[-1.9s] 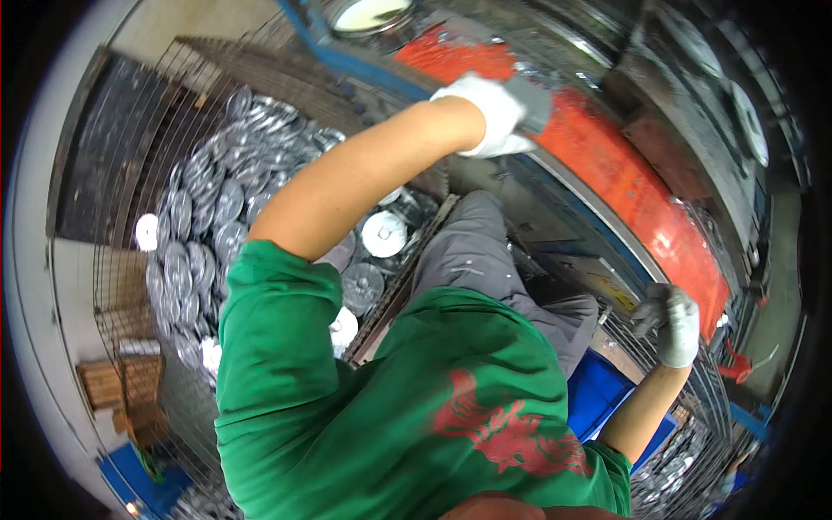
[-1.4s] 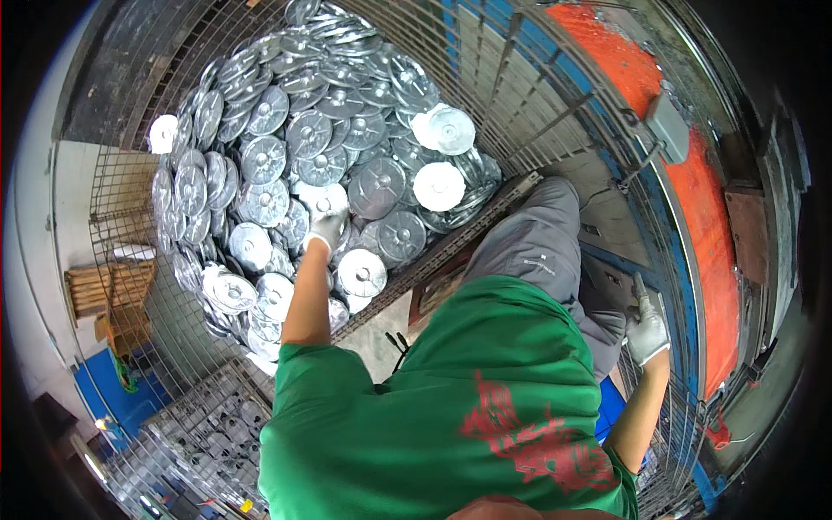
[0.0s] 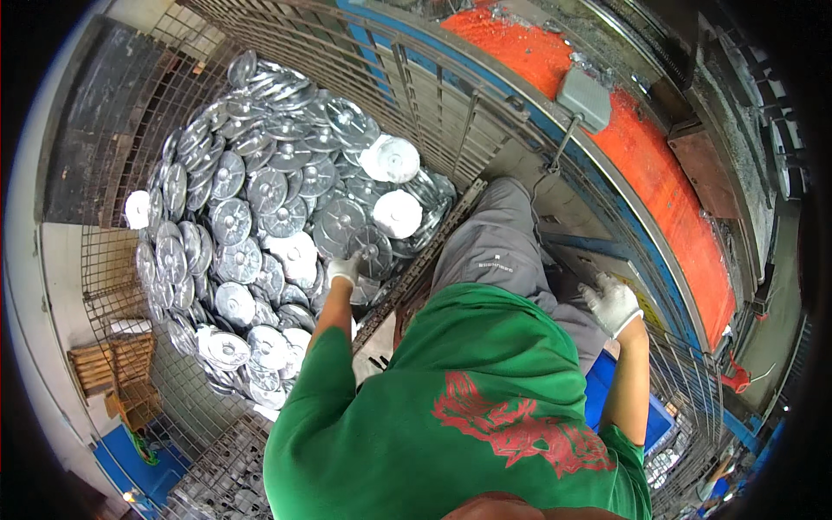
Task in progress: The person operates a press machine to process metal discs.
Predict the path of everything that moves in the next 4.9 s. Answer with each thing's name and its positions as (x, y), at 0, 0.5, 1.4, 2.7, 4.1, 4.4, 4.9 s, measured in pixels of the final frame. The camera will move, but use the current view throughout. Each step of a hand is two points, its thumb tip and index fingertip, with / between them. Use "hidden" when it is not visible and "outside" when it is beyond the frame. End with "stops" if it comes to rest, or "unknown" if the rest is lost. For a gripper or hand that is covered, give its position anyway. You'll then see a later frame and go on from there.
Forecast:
silver metal disc: (747, 80) (747, 80) (747, 80) (738, 68) (624, 437) hidden hidden
silver metal disc: (780, 167) (780, 167) (780, 167) (771, 153) (628, 454) hidden hidden
silver metal disc: (369, 252) (586, 222) (638, 184) stops
silver metal disc: hidden (613, 216) (684, 269) stops
left hand: (364, 255)/(349, 264) (596, 232)/(569, 197) (648, 244)/(649, 215) (740, 74)/(735, 72) (647, 251)/(625, 264) (610, 205)/(601, 226) (617, 178)/(609, 193)
right hand: (586, 292)/(596, 277) (636, 266)/(629, 253) (703, 328)/(717, 321) (771, 155)/(767, 153) (626, 453)/(625, 443) (651, 435)/(650, 425) (673, 280)/(662, 276)

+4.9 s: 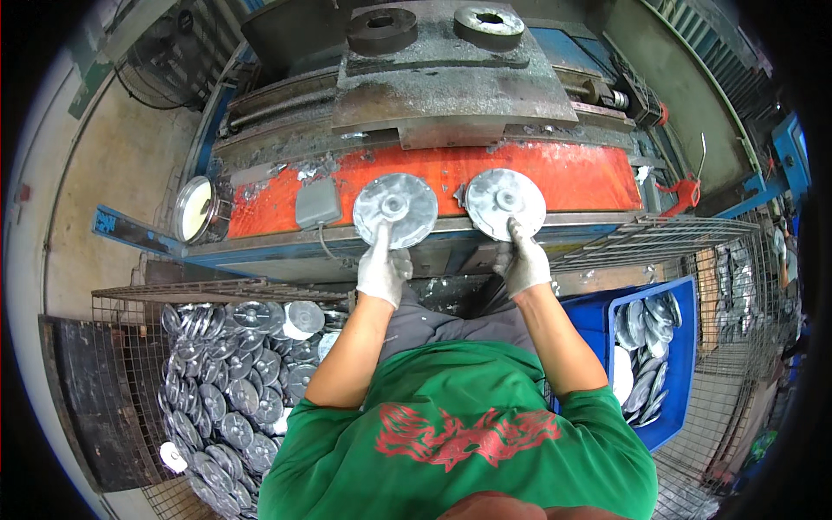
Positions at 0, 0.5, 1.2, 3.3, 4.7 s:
silver metal disc: (395, 211) (373, 151) (369, 30) hidden (378, 28)
silver metal disc: (504, 204) (542, 147) (481, 24) hidden (486, 24)
left hand: (384, 223)/(396, 234) (360, 189)/(371, 186) (370, 33)/(376, 44) unknown
right hand: (513, 223)/(507, 229) (576, 176)/(555, 178) (484, 34)/(483, 40) (440, 305)/(461, 298) (497, 246)/(451, 249)

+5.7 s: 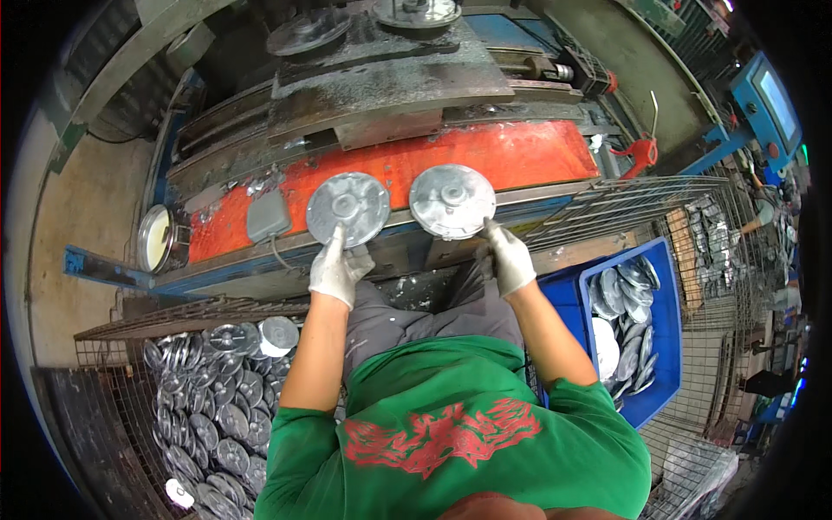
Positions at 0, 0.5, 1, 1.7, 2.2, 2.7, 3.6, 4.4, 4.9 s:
silver metal disc: (309, 31) (309, 31) (309, 31) (316, 26) (396, 109) (629, 314) hidden hidden hidden
silver metal disc: (417, 9) (417, 9) (417, 9) (419, 11) (458, 83) (656, 299) hidden hidden hidden
silver metal disc: (347, 209) (346, 211) (347, 210) (347, 210) (347, 210) (347, 210) (345, 211) (302, 57) (315, 27)
silver metal disc: (452, 200) (455, 191) (450, 185) (450, 185) (450, 185) (450, 185) (449, 185) (451, 32) (425, 11)
left hand: (340, 225)/(351, 234) (326, 228)/(338, 233) (327, 249)/(329, 249) (311, 27)/(314, 40) (373, 123)/(387, 122) (480, 264)/(473, 279) (340, 230)/(356, 236) (297, 79)/(304, 87) (313, 34)/(320, 42)
right hand: (487, 224)/(485, 228) (472, 209)/(461, 217) (471, 220)/(463, 232) (427, 6)/(423, 14) (484, 113)/(461, 114) (646, 319)/(638, 313) (470, 204)/(462, 220) (479, 48)/(468, 57) (430, 16)/(424, 27)

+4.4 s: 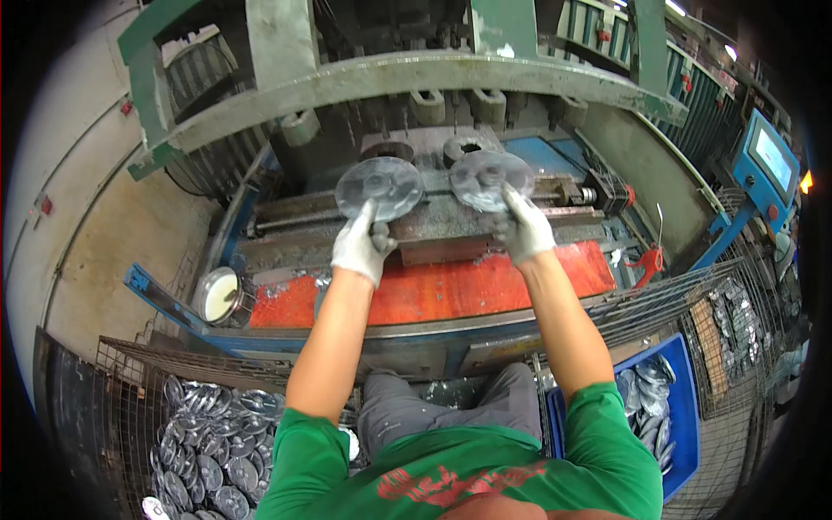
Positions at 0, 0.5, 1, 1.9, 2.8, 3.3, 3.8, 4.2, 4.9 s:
silver metal disc: (380, 188) (384, 155) (389, 155) stops
silver metal disc: (491, 179) (470, 149) stops
silver metal disc: hidden hidden hidden hidden hidden (354, 438) hidden hidden (388, 332)
left hand: (371, 203)/(375, 210) (380, 159)/(385, 167) (379, 161)/(385, 168) (330, 325)/(310, 311) (370, 440)/(358, 438) (348, 441)/(348, 449) (356, 431)/(354, 426) (417, 351)/(412, 343) (368, 337)/(350, 315)
right hand: (512, 189)/(503, 196) (474, 151)/(469, 160) (472, 152)/(472, 160) (501, 316)/(498, 342) (457, 377)/(465, 380) (479, 383)/(486, 381) (454, 401)/(468, 392) (460, 395)/(471, 388) (425, 358)/(437, 344)

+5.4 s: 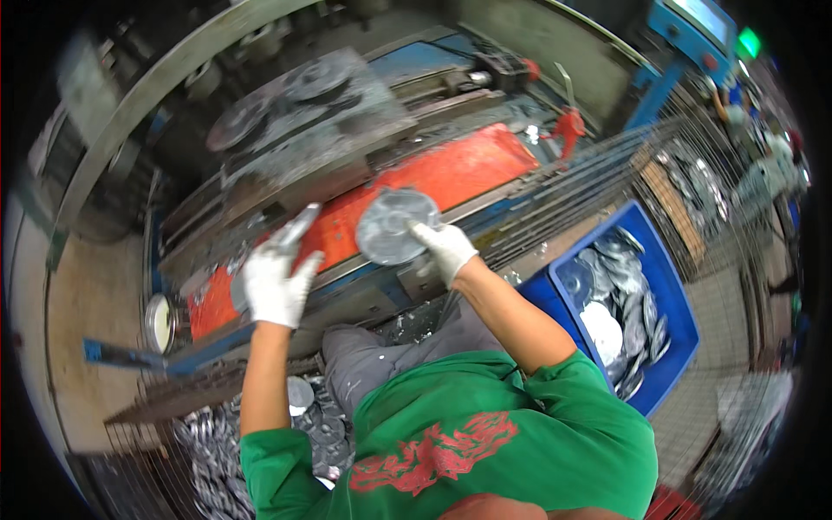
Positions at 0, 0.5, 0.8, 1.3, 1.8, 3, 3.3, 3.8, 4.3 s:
silver metal disc: (239, 123) (239, 123) (239, 123) (239, 123) (233, 128) (530, 267) (642, 316) hidden hidden
silver metal disc: (320, 78) (320, 78) (320, 78) (320, 78) (315, 84) (555, 239) (639, 297) hidden hidden
silver metal disc: (296, 227) (309, 271) (306, 272) (307, 273) (307, 273) (307, 273) (307, 273) (306, 269) (230, 160)
silver metal disc: (398, 225) (395, 230) (380, 228) (386, 230) (386, 230) (386, 230) (386, 230) (383, 226) (317, 98)
left hand: (314, 258)/(295, 240) (313, 314)/(310, 320) (314, 288)/(322, 293) (268, 281)/(288, 289) (233, 129)/(240, 135) (440, 280)/(436, 288) (360, 307)/(381, 318) (310, 287)/(318, 289) (224, 182)/(237, 184)
right hand: (410, 226)/(405, 235) (411, 238)/(410, 247) (394, 241)/(395, 261) (377, 214)/(384, 232) (314, 75)/(314, 80) (568, 255)/(550, 252) (640, 302)/(631, 298) (398, 239)/(400, 250) (340, 99)/(341, 112)

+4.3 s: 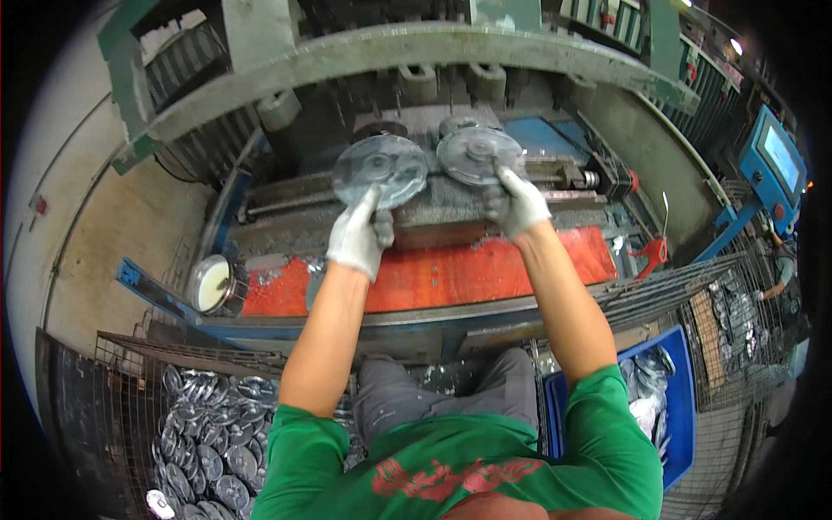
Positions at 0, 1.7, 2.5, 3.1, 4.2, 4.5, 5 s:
silver metal disc: (380, 172) (382, 139) stops
silver metal disc: (480, 155) (465, 131) stops
silver metal disc: hidden hidden hidden (273, 393) (277, 395) (412, 288) (407, 294)
silver metal disc: hidden hidden hidden hidden (329, 392) (458, 310) (477, 292)
left hand: (368, 190)/(376, 197) (317, 263)/(306, 252) (234, 456)/(236, 453) (264, 389)/(266, 405) (278, 425)/(278, 401) (392, 312)/(396, 298) (392, 300)/(409, 281)
right hand: (499, 165)/(493, 176) (583, 237)/(570, 242) (470, 340)/(470, 349) (483, 367)/(490, 374) (360, 427)/(361, 421) (459, 325)/(455, 330) (483, 303)/(470, 314)

